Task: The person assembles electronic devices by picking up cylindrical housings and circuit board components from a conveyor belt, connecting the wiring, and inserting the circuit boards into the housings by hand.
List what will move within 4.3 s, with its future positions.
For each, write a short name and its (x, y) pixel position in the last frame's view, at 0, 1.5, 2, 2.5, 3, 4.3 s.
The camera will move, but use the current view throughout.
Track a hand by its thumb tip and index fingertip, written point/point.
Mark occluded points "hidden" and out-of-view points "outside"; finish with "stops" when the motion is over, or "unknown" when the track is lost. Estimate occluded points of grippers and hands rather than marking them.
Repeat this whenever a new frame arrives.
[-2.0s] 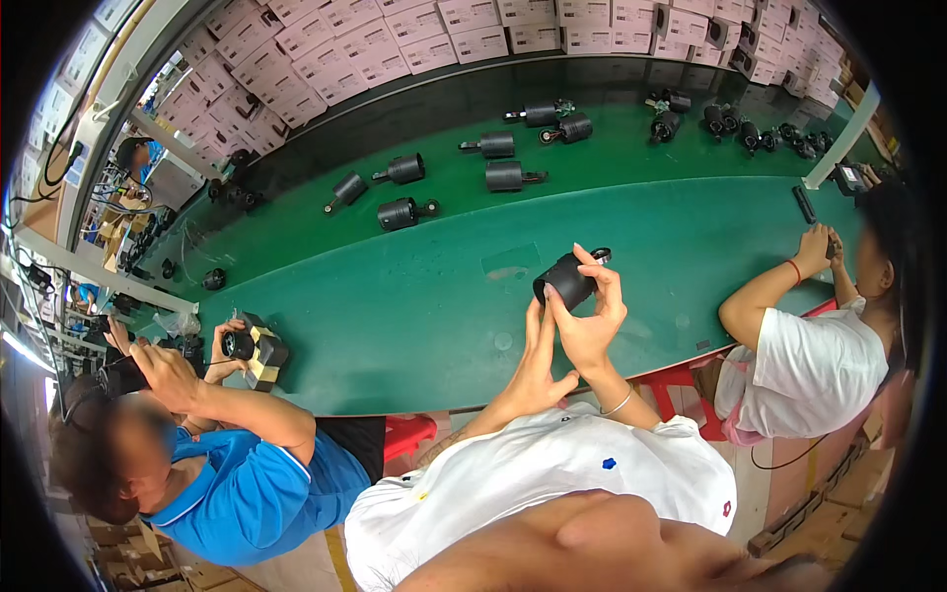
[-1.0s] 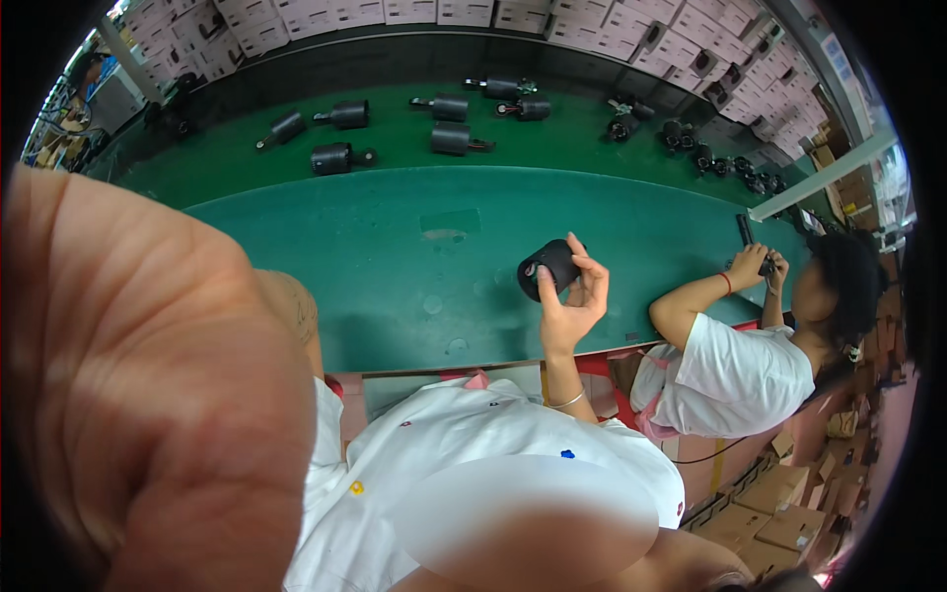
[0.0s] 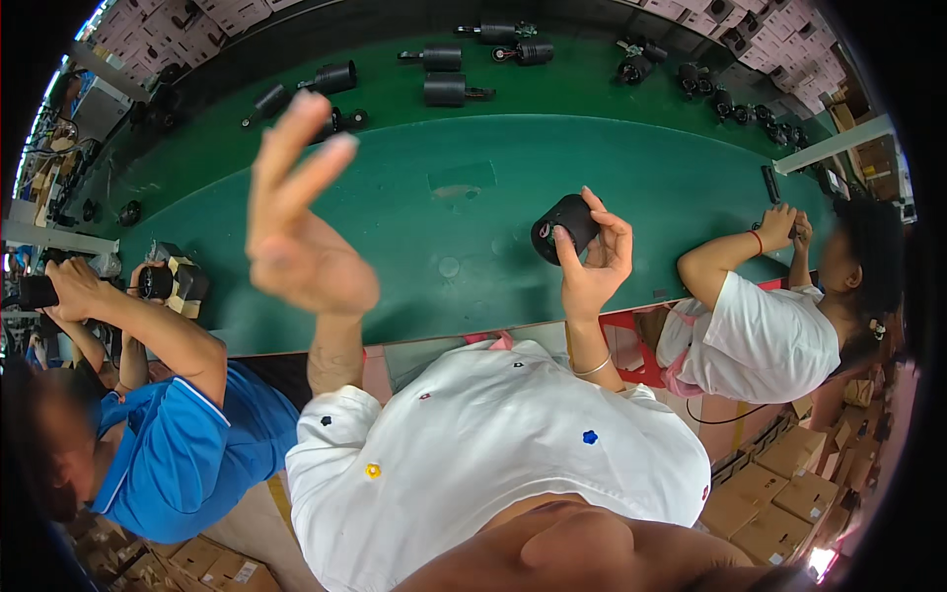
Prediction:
black cylindrical housing with bracket: hidden (535, 198) (532, 199) (546, 132) (555, 93) (555, 79)
black cylindrical housing with bracket: (497, 33) (497, 33) (497, 33) (497, 33) (497, 33) (473, 18)
left hand: (273, 238)/(340, 138) (414, 215)/(416, 223) (426, 227)/(421, 236) (424, 227)/(421, 231) (418, 215)/(414, 222) (422, 184)/(424, 201)

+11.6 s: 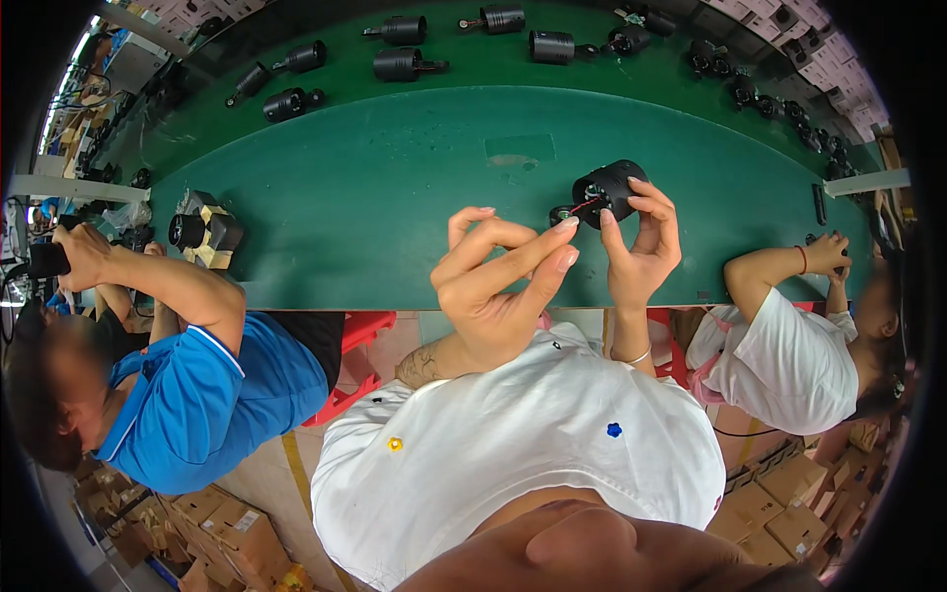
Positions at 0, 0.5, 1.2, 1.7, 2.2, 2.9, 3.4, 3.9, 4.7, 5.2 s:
black cylindrical housing with bracket: (610, 192) (607, 191) (583, 274) (596, 281) (604, 282) (599, 276) stops
green circuit board with wires: hidden hidden (537, 246) (584, 205) (598, 210) (597, 202) stops
left hand: (571, 258)/(572, 228) (575, 259)/(578, 234) (545, 323)/(549, 350) (553, 322)/(540, 353) (558, 328)/(539, 355) (554, 315)/(531, 343) (555, 312)/(534, 338) (552, 310)/(527, 334) (548, 309)/(534, 327) (552, 299)/(527, 324)
right hand: (603, 216)/(628, 203) (601, 217)/(626, 205) (582, 327)/(566, 295) (575, 329)/(566, 306) (570, 327)/(564, 304) (569, 316)/(558, 299) (570, 310)/(559, 295) (571, 307)/(560, 295) (568, 306)/(556, 291) (569, 303)/(557, 288)

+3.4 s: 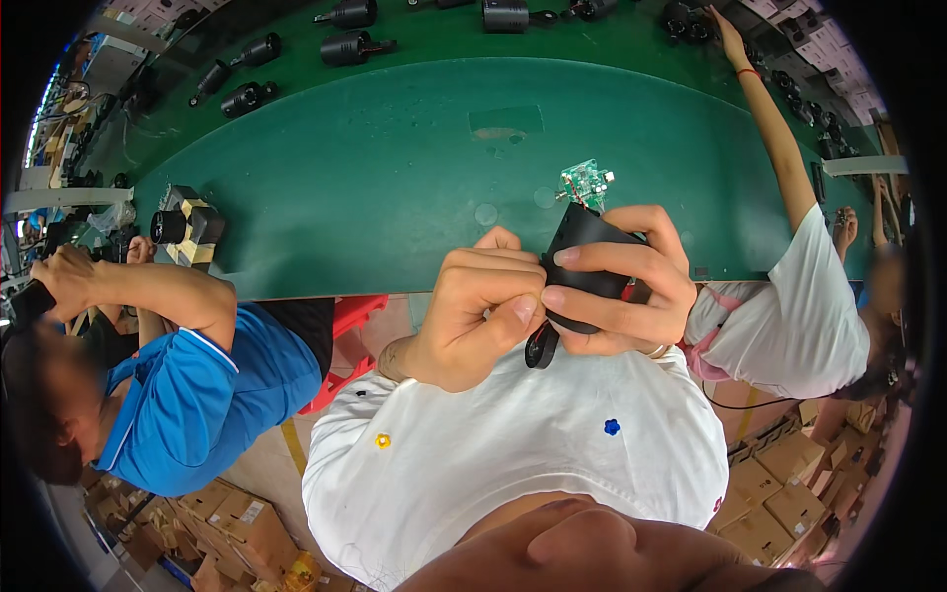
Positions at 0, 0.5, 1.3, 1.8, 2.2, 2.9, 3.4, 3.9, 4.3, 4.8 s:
left hand: (535, 313)/(513, 340) (532, 310)/(506, 334) (529, 307)/(514, 327) (533, 298)/(506, 323) (524, 293)/(494, 331) (534, 297)/(500, 335) (538, 302)/(508, 332) (527, 304)/(499, 322) (528, 304)/(494, 317) (534, 312)/(501, 319)

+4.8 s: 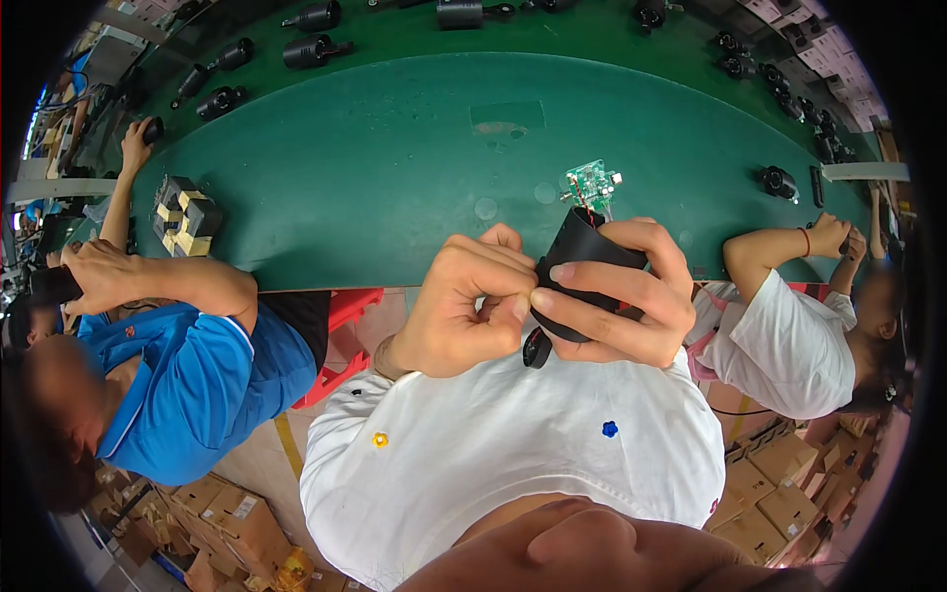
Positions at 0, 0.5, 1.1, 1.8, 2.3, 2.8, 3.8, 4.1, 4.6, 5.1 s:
black cylindrical housing with bracket: (584, 275) (587, 278) (601, 297) (599, 293) (568, 216) (495, 238) (503, 239) (530, 284) (507, 254) (531, 226)
green circuit board with wires: (592, 184) (594, 186) (603, 203) (597, 200) (539, 168) (520, 142) (572, 198) (564, 203) (525, 186) (582, 166)
left hand: (518, 317)/(484, 324) (520, 319)/(488, 328) (534, 333)/(502, 360) (523, 322)/(511, 357) (472, 244)/(491, 204) (510, 299)/(523, 202) (523, 288)/(517, 214) (533, 323)/(554, 253) (509, 316)/(547, 223) (536, 269)/(529, 182)
right hand: (551, 304)/(534, 298) (553, 305)/(536, 300) (563, 321)/(547, 323) (561, 322)/(544, 310) (541, 257)/(551, 205) (562, 199)/(571, 137) (579, 172)/(589, 181) (556, 176)/(582, 190) (533, 188)/(516, 190) (587, 177)/(594, 165)

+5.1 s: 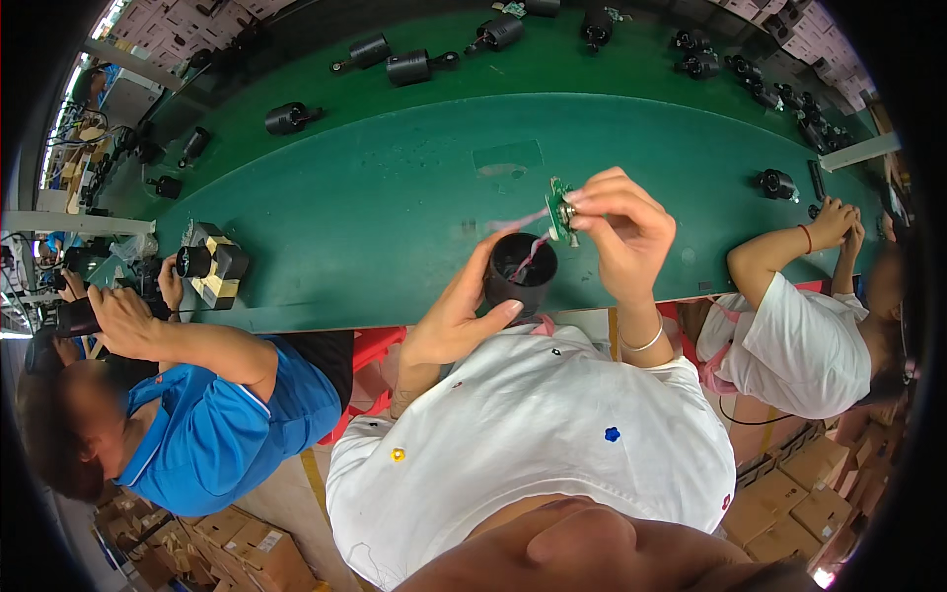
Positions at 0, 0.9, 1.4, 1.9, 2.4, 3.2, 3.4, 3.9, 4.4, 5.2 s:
black cylindrical housing with bracket: (519, 274) (563, 274) (561, 266) (562, 264) (547, 269) (536, 263) (534, 259) (536, 264) (543, 261) (544, 245)
green circuit board with wires: (561, 212) (599, 228) (583, 247) (579, 264) (550, 269) (544, 261) (539, 257) (537, 262) (543, 257) (544, 238)
left hand: (526, 316)/(514, 229) (579, 318)/(554, 235) (592, 296)/(562, 215) (591, 269)/(568, 224) (572, 255)/(548, 231) (555, 255)/(543, 225) (556, 255)/(540, 223) (561, 262)/(535, 231) (563, 257)/(529, 231) (564, 253)/(548, 211)
right hand: (567, 221)/(571, 210) (602, 246)/(617, 236) (590, 256)/(591, 256) (589, 274)/(580, 281) (559, 279)/(550, 276) (555, 271)/(550, 266) (544, 268)/(541, 259) (535, 270)/(531, 226) (540, 276)/(530, 218) (560, 286)/(560, 253)

